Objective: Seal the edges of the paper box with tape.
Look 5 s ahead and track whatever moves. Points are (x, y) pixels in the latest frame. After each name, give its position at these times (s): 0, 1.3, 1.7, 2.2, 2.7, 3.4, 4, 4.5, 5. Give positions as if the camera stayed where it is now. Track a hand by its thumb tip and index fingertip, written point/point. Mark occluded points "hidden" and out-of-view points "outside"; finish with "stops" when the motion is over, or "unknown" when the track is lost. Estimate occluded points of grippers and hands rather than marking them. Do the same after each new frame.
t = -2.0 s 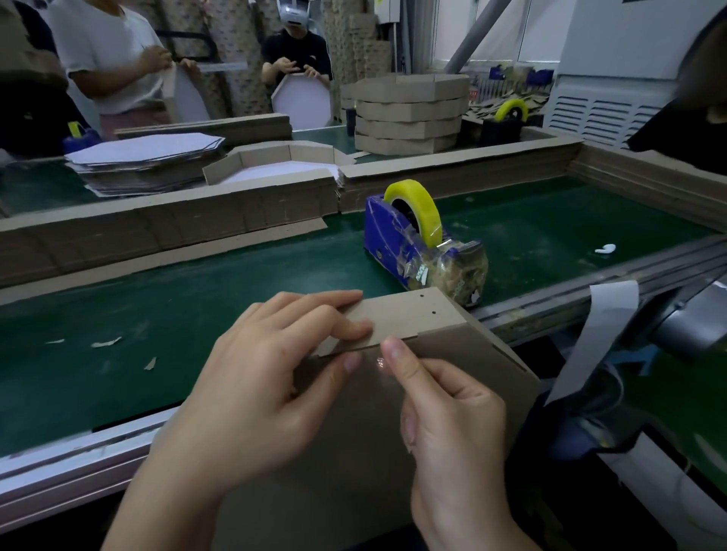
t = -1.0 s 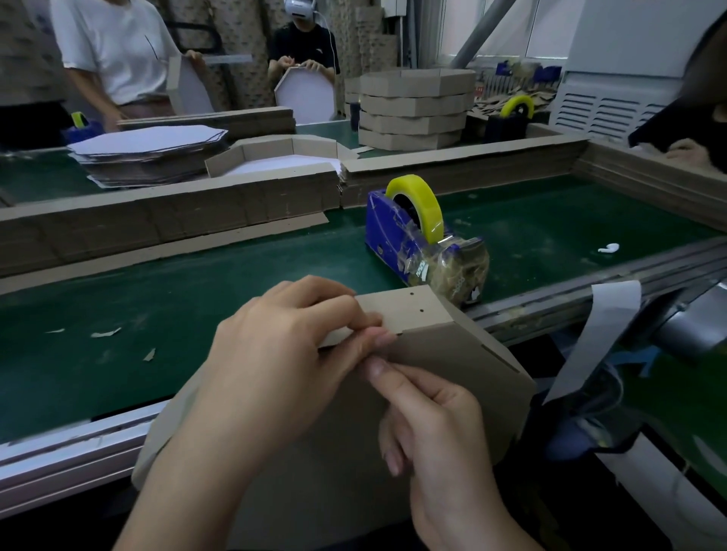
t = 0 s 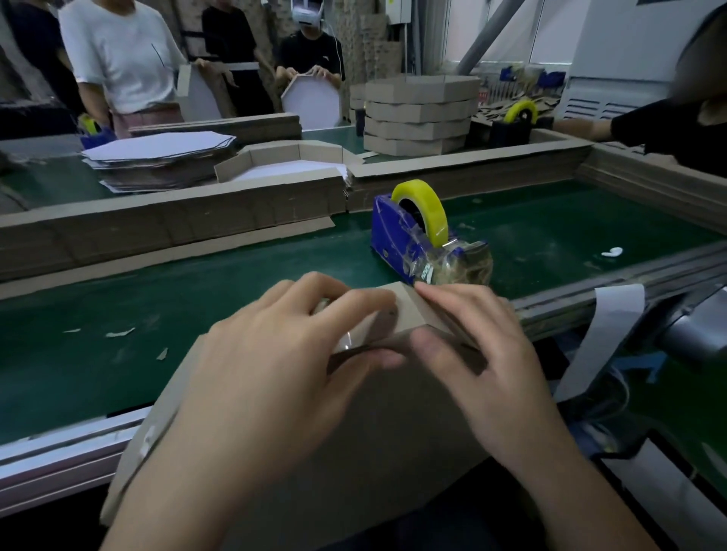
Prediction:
octagonal cardboard box: (335, 432) (352, 418) (350, 408) (350, 414) (350, 410) (358, 410) (360, 414) stops
piece of clear tape: hidden hidden hidden hidden (461, 232) (476, 237) (486, 269) (382, 340) (381, 343)
left hand: (398, 348)/(385, 306) (372, 343)/(386, 320) (377, 343)/(388, 321) (384, 345)/(394, 323) (378, 344)/(387, 321) (387, 338)/(396, 317) (398, 343)/(396, 327) (377, 348)/(382, 340) (370, 350)/(371, 334)
right hand: (421, 324)/(411, 286) (434, 290)/(440, 326) (477, 217)/(469, 228) (454, 222)/(455, 236) (471, 235)/(474, 244) (494, 246)/(517, 257) (494, 265)/(501, 275) (396, 341)/(379, 356) (385, 337)/(373, 366)

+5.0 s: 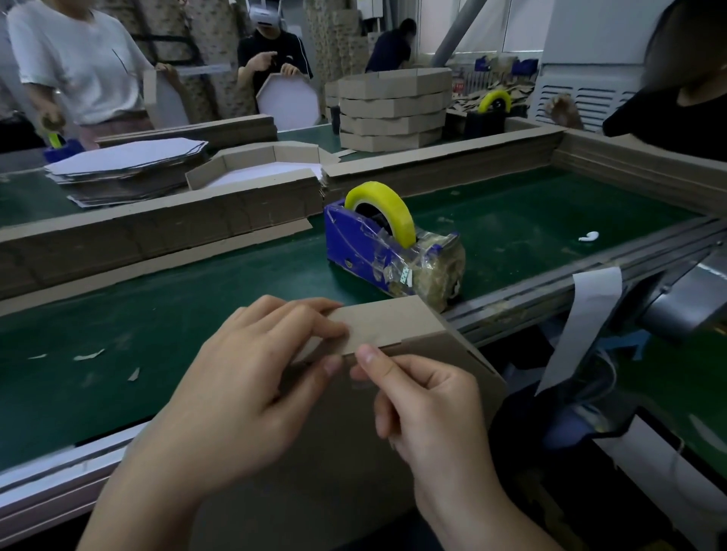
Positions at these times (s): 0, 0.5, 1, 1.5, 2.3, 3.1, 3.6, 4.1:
octagonal cardboard box: (327, 432) (326, 437) (322, 435) (310, 448) (327, 442) (334, 418) (342, 423) (344, 423)
piece of clear tape: (350, 352) (344, 361) (341, 365) hidden hidden hidden hidden hidden
piece of clear tape: hidden hidden hidden hidden hidden (428, 228) (441, 230) (451, 247)
left hand: (337, 361)/(340, 343) (336, 350)/(357, 348) (356, 345)/(339, 353) (388, 377)/(367, 316) (383, 363)/(399, 337) (367, 352)/(381, 329) (371, 346)/(384, 325) (371, 345)/(385, 324)
right hand: (353, 345)/(344, 376) (354, 379)/(335, 389) (342, 380)/(336, 413) (424, 321)/(395, 315) (400, 319)/(397, 316) (428, 232)/(428, 242) (453, 235)/(462, 241) (466, 257)/(481, 265)

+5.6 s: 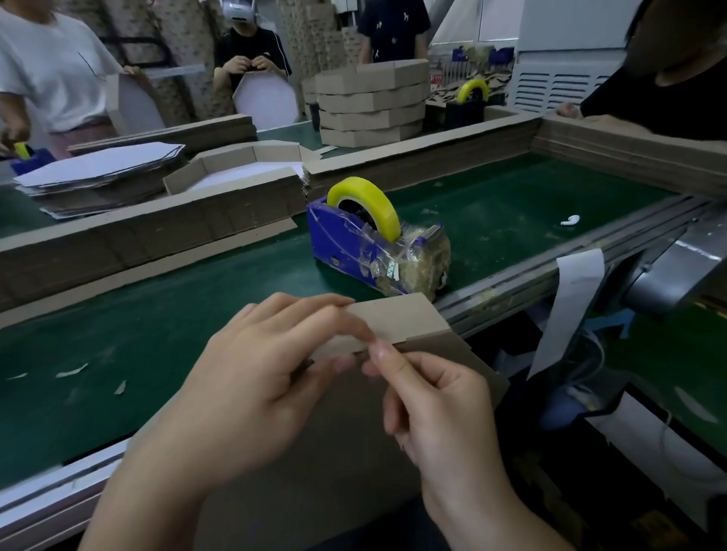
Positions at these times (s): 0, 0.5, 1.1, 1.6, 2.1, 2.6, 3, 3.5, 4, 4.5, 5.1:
octagonal cardboard box: (329, 434) (321, 439) (316, 445) (289, 383) (301, 313) (301, 276) (299, 282) (297, 341) (334, 439) (503, 529) (418, 499)
long cardboard strip: hidden hidden hidden (412, 123) (412, 123) (401, 126) (404, 123) (375, 100) outside hidden hidden
left hand: (352, 355)/(373, 338) (384, 343)/(353, 361) (358, 392)/(342, 349) (335, 290)/(309, 294) (288, 196)/(275, 209) (279, 185)/(266, 199) (276, 194)/(265, 196) (294, 248)/(274, 235) (308, 319)/(280, 261) (450, 383)/(412, 281) (302, 440)/(289, 385)
right hand: (381, 350)/(355, 373) (366, 380)/(337, 387) (380, 338)/(372, 307) (376, 197)/(371, 203) (350, 163)/(346, 166) (349, 167)/(346, 167) (348, 161)/(336, 151) (345, 141)/(308, 90) (426, 32)/outside unknown

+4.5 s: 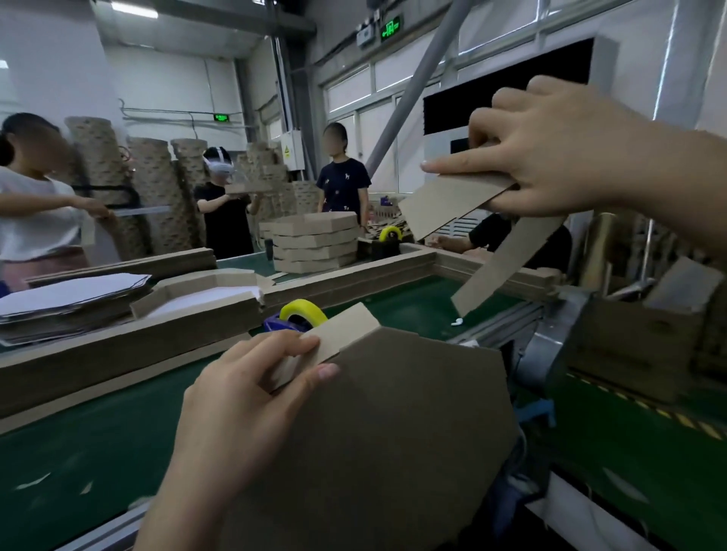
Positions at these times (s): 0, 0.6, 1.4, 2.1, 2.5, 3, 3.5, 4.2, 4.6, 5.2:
octagonal cardboard box: (358, 443) (335, 481) (283, 464) (281, 464) (282, 467) (279, 466) (282, 466) (289, 466) stops
long cardboard strip: (505, 210) (390, 357) (275, 363) (280, 361) (276, 361) (274, 359) (278, 363) (307, 364) (315, 362) (320, 364)
left hand: (328, 373)/(321, 347) (267, 451)/(260, 419) (255, 426)/(259, 396) (256, 425)/(247, 381) (255, 425)/(247, 382) (253, 424)/(245, 380) (252, 420)/(264, 389) (278, 416)/(297, 390) (280, 410)/(298, 391) (285, 408)/(302, 392)
right hand: (468, 192)/(420, 148) (367, 373)/(332, 318) (280, 380)/(265, 383) (316, 377)/(295, 370) (308, 376)/(289, 367) (312, 368)/(291, 362) (306, 375)/(285, 370) (306, 385)/(291, 381) (335, 318)/(332, 330) (344, 321)/(346, 325)

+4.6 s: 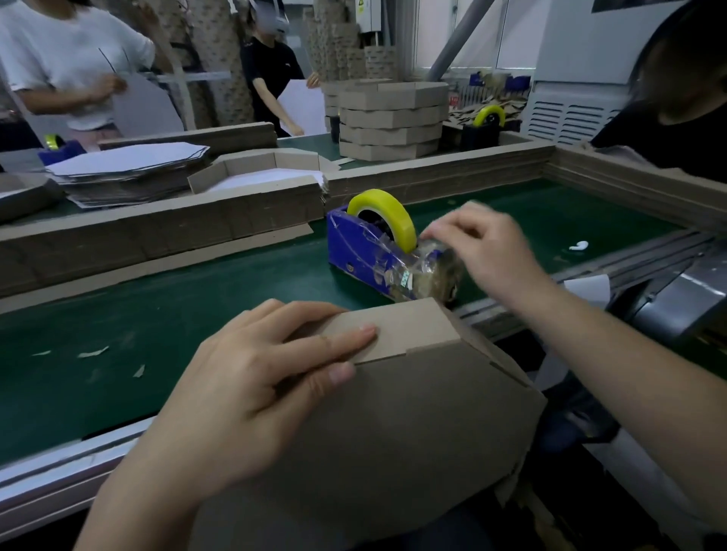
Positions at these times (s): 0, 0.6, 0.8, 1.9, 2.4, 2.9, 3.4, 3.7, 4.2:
piece of clear tape: hidden hidden (435, 226) (452, 259) (428, 257) (363, 349) (371, 352) (376, 356) hidden
left hand: (349, 359)/(375, 328) (358, 356)/(379, 329) (354, 351)/(374, 327) (358, 345)/(376, 321) (362, 346)/(366, 338) (350, 351)/(362, 339) (358, 353)/(393, 329) (393, 337)/(386, 346) (397, 356)/(386, 332)
right hand: (428, 221)/(419, 238) (434, 227)/(437, 233) (447, 232)/(453, 236) (468, 270)/(479, 287) (443, 248)/(444, 255) (370, 339)/(359, 366) (387, 361)/(362, 376) (387, 379)/(358, 385) (481, 244)/(455, 293)

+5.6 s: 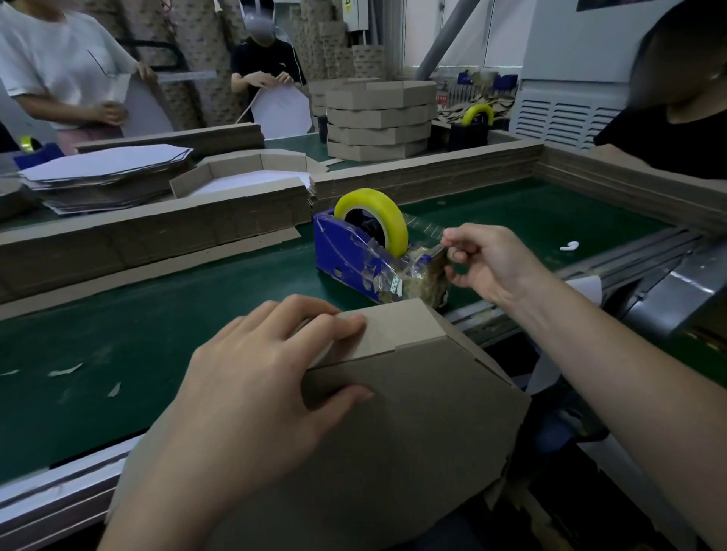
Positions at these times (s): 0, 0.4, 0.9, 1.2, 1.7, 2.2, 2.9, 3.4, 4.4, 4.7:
octagonal cardboard box: (341, 434) (339, 435) (342, 435) (341, 433) (352, 443) (346, 436) (357, 444) (356, 444) (346, 439) (352, 433)
long cardboard strip: (435, 322) (435, 321) (435, 321) (437, 320) (415, 341) (437, 339) (467, 357) (466, 357) (454, 352) (456, 349)
piece of clear tape: (427, 228) (433, 236) (437, 257) (468, 278) (333, 296) (413, 288) (377, 327) (382, 338) (367, 335) (373, 332)
left hand: (366, 387)/(358, 329) (365, 387)/(358, 329) (367, 387)/(358, 329) (356, 375)/(353, 337) (307, 411)/(302, 311) (344, 405)/(319, 319) (370, 394)/(364, 326) (364, 401)/(375, 324) (348, 400)/(335, 364) (354, 398)/(384, 333)
right hand: (441, 235)/(448, 242) (451, 244)/(465, 257) (461, 270)/(478, 283) (473, 275)/(488, 288) (350, 294)/(348, 299) (436, 296)/(424, 304) (379, 332)/(402, 348) (384, 332)/(404, 354) (431, 244)/(453, 263) (427, 230)/(424, 252)

